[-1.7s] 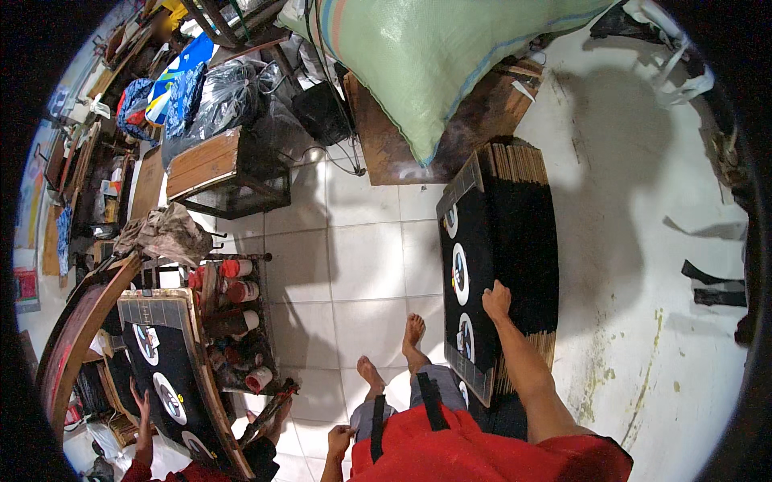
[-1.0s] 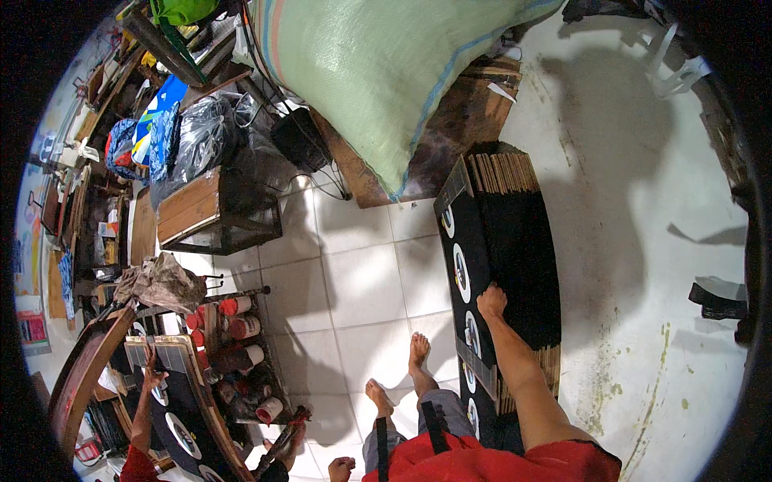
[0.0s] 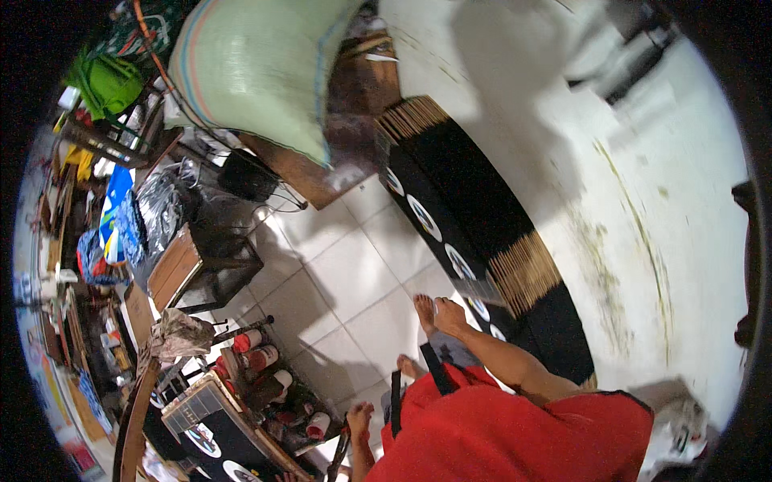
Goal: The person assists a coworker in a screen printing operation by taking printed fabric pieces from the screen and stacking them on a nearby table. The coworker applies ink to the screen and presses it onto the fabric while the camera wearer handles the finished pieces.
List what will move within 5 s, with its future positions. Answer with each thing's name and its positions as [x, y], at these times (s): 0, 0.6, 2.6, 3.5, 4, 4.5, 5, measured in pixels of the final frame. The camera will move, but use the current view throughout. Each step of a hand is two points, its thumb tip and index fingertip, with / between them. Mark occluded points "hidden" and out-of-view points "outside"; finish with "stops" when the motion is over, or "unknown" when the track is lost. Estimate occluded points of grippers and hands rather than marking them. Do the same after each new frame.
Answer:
left hand: [368, 405]/[368, 405] [357, 429]/[359, 430] [400, 436]/[402, 435] [401, 433]/[403, 432] [437, 431]/[436, 430] stops
right hand: [436, 312]/[440, 302] [484, 384]/[487, 381] [485, 363]/[489, 359] [491, 361]/[492, 352] [503, 354]/[507, 350] [496, 344]/[497, 344] [498, 349]/[500, 344]

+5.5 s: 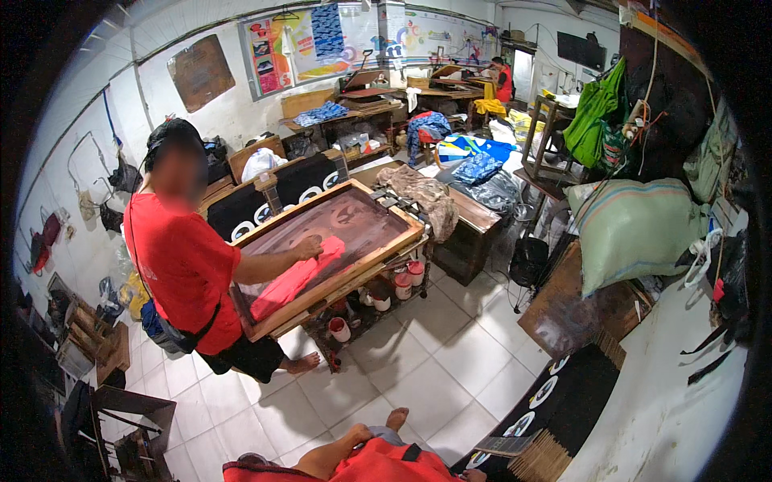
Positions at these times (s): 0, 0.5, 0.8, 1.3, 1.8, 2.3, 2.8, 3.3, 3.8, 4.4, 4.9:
board with black cat-print fabric: hidden hidden hidden hidden hidden hidden hidden hidden hidden [309, 239] [338, 271]
left hand: [374, 437]/[369, 437] [374, 438]/[368, 437] [369, 436]/[363, 438] [353, 441]/[346, 442] [356, 398]/[355, 399] [367, 407]/[366, 404] [357, 418]/[354, 419] [361, 414]/[356, 416] [283, 350]/[283, 351] [254, 326]/[254, 328] [236, 336]/[236, 338]
right hand: [463, 466]/[460, 469] [458, 478]/[461, 479] [458, 471]/[459, 472] [452, 465]/[451, 469] [445, 440]/[446, 441] [442, 470]/[447, 473] [464, 437]/[464, 440] [449, 441]/[449, 441] [440, 423]/[440, 422] [343, 276]/[342, 275] [383, 333]/[385, 329]

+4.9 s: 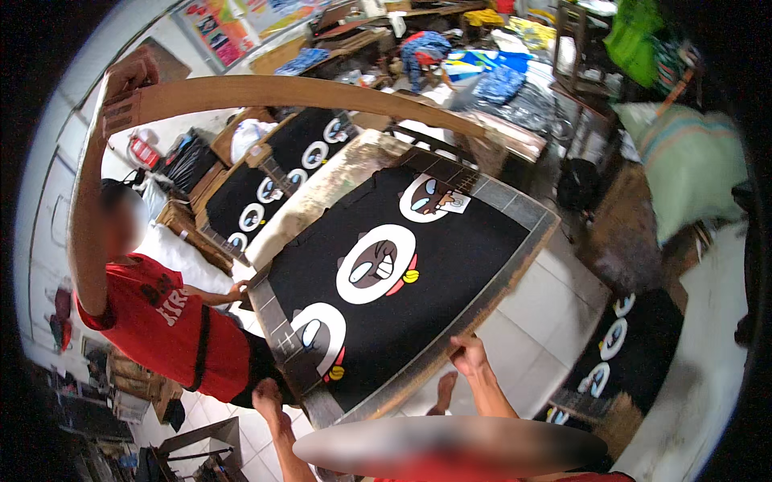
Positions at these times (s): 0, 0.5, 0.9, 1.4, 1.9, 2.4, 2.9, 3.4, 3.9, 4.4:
board with black cat-print fabric: [375, 264] [534, 340] [561, 327] outside [520, 462] [514, 453] [523, 464] [529, 464] [531, 464] [531, 458]
left hand: [271, 380]/[272, 380] [397, 263]/[384, 245] [561, 112]/[518, 112] [673, 457]/[668, 408] outside [391, 440]/[394, 425] [402, 441]/[398, 434] [387, 442]/[382, 438] [397, 438]/[394, 433] [513, 469]/[513, 474]
right hand: [453, 337]/[454, 329] outside/[557, 466] [520, 477]/[542, 465] outside outside [515, 474]/[519, 473] outside outside outside [479, 460]/[474, 450]

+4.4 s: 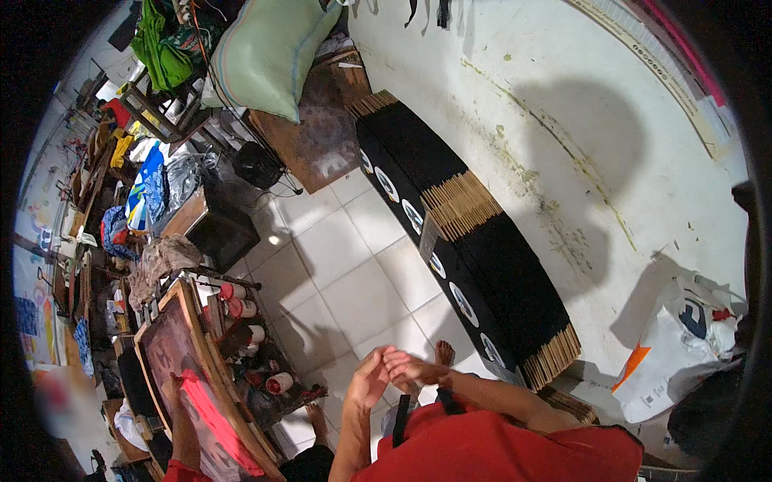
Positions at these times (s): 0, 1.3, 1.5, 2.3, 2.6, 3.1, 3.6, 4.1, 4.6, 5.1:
left hand: [376, 353]/[395, 350] [386, 392]/[385, 390] [383, 385]/[383, 389] [374, 366]/[374, 371] [368, 365]/[371, 368] [367, 363]/[370, 365] [369, 364]/[370, 367] [373, 366]/[373, 370] [374, 377]/[377, 376] [380, 373]/[378, 375]
right hand: [390, 370]/[385, 369] [456, 317]/[462, 313] [444, 288]/[447, 291] [429, 289]/[431, 292] [417, 275]/[418, 278] [420, 288]/[424, 290] [426, 290]/[429, 287] [434, 293]/[435, 288] [432, 300]/[438, 302] [445, 303]/[446, 300]

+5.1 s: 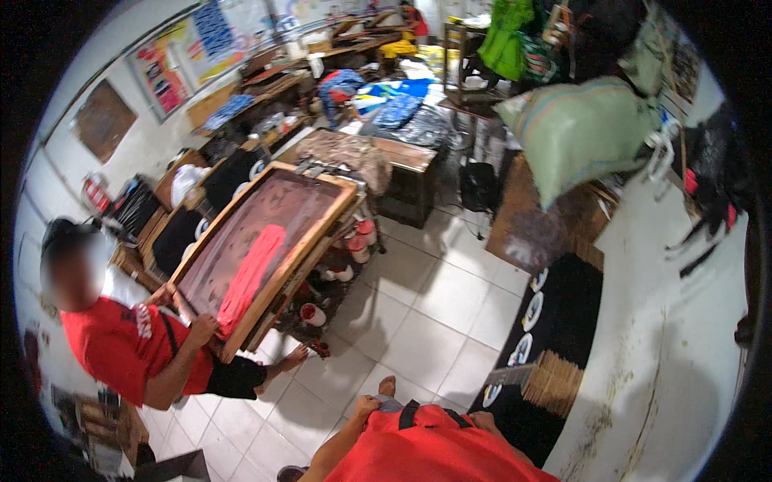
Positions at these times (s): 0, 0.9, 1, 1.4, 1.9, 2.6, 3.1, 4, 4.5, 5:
board with black cat-print fabric: hidden hidden hidden hidden [250, 247] [248, 234] [265, 238] [434, 255] [431, 311] [435, 321]
left hand: [380, 404]/[377, 402] [384, 398]/[381, 398] [384, 399]/[381, 398] [385, 397]/[383, 395] [322, 381]/[329, 382] [230, 345]/[230, 351] [250, 355]/[254, 362] [344, 129]/[331, 139] [451, 233]/[429, 209] [424, 314]/[451, 285]
right hand: [467, 422]/[470, 421] [473, 410]/[473, 409] [472, 409]/[472, 411] [473, 408]/[474, 408] [469, 409]/[470, 406] [301, 252]/[296, 255] [317, 263]/[319, 260] [475, 397]/[482, 380] [451, 397]/[463, 376] [460, 360]/[469, 356]

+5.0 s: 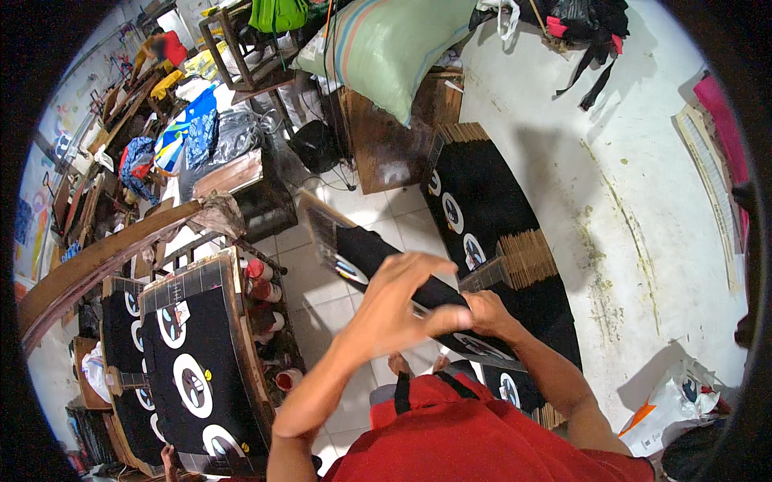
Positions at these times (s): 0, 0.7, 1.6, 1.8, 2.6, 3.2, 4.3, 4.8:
board with black cat-print fabric: [416, 301] [459, 275] [447, 204] [447, 204] [449, 207] stops
left hand: [458, 330]/[451, 278] [433, 230]/[433, 203] [399, 349]/[400, 359] [392, 334]/[394, 343] [387, 339]/[389, 347] [365, 334]/[365, 340] [370, 370]/[369, 372] [417, 381]/[414, 384]
right hand: [465, 311]/[467, 300] [487, 270]/[491, 262] [464, 205]/[469, 203] [464, 204]/[469, 203] [465, 206]/[470, 202] [459, 277]/[464, 274] [477, 280]/[474, 267] [715, 272]/[730, 230]

